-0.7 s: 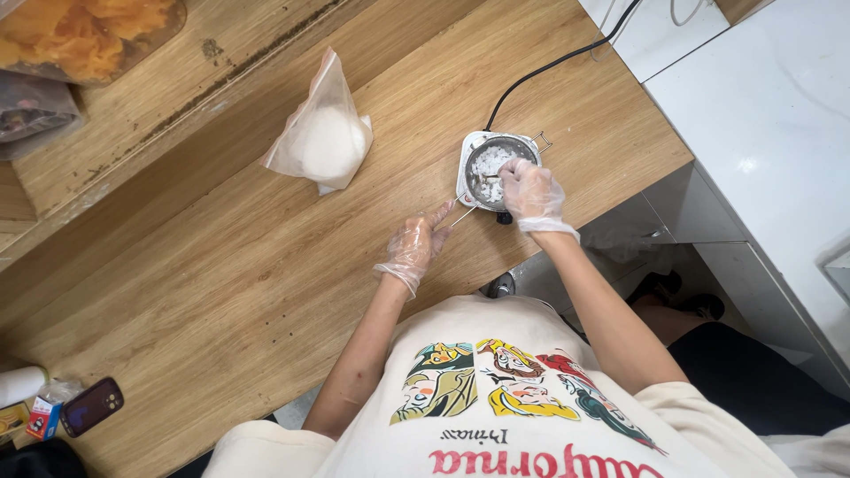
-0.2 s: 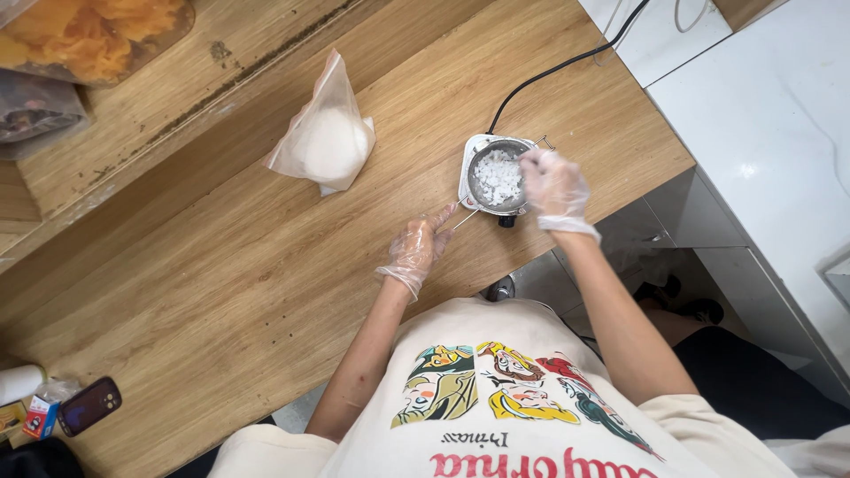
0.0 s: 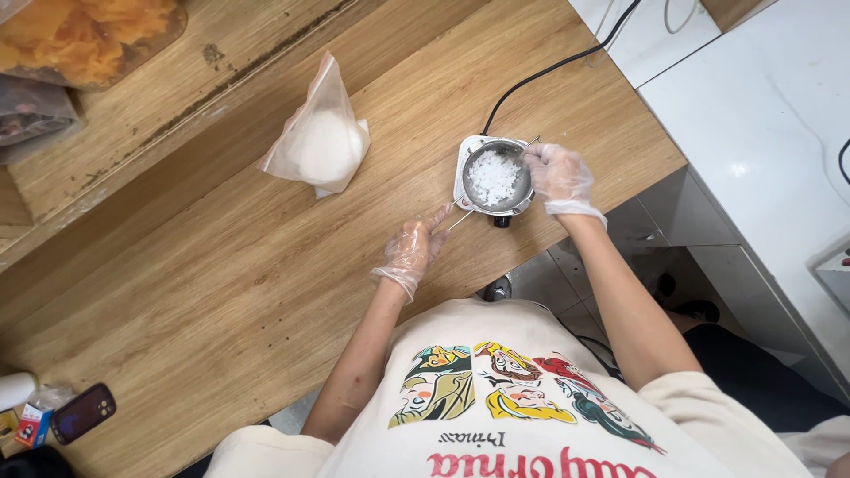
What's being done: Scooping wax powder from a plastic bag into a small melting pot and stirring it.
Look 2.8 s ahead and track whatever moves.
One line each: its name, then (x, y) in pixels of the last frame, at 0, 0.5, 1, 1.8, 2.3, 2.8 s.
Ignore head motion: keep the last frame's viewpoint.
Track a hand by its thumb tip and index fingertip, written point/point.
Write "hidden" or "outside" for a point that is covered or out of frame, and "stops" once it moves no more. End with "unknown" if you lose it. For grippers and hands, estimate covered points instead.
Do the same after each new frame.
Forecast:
small metal stirring spoon: (518, 155) (520, 191) (530, 176) (530, 160) (510, 173) (519, 201)
right hand: (528, 153)/(526, 156) (527, 188)/(526, 189) (544, 170)/(540, 173) (540, 166)/(538, 165) (532, 170)/(528, 171) (538, 190)/(532, 194)

